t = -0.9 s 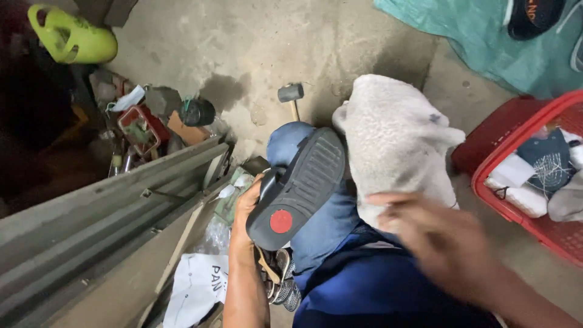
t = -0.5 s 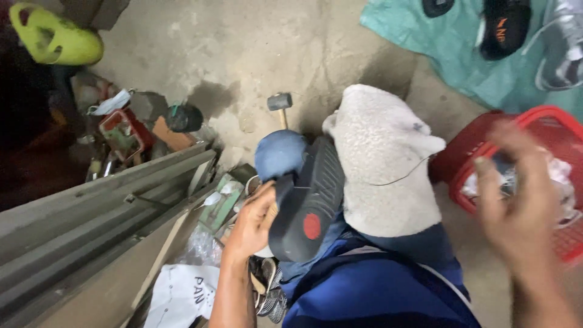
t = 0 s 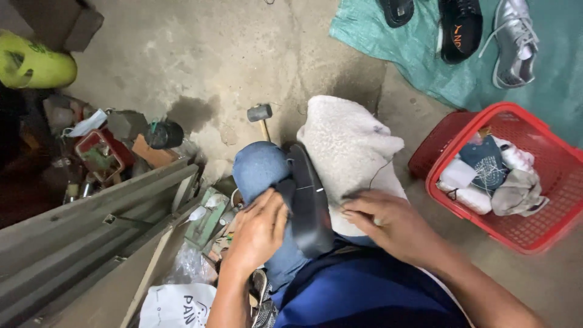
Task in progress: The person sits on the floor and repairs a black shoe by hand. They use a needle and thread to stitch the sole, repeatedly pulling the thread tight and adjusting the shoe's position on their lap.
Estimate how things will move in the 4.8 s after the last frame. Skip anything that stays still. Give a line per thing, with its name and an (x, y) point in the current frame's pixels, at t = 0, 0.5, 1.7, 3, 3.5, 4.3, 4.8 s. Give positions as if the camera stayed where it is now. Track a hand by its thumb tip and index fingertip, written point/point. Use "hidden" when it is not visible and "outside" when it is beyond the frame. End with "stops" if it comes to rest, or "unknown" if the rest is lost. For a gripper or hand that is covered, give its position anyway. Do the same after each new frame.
black sandal with red sole dot: (307, 200) (315, 204) (308, 205) (295, 212) (328, 194) (329, 195) (333, 196)
stitching awl needle: hidden hidden (280, 216) (259, 227) (265, 216) (297, 227) (289, 239)
black thread: (374, 177) (346, 200) (383, 193) (279, 187) stops
left hand: (282, 208)/(277, 215) (293, 211)/(290, 218) (293, 222)/(278, 218) (264, 230)/(262, 248) (274, 217)/(284, 235) (304, 221)/(299, 246) (308, 236)/(307, 238)
right hand: (347, 217)/(339, 211) (364, 209)/(356, 213) (340, 224)/(326, 216) (291, 287)/(296, 218) (348, 242)/(374, 232) (349, 241)/(377, 237) (352, 239)/(389, 245)

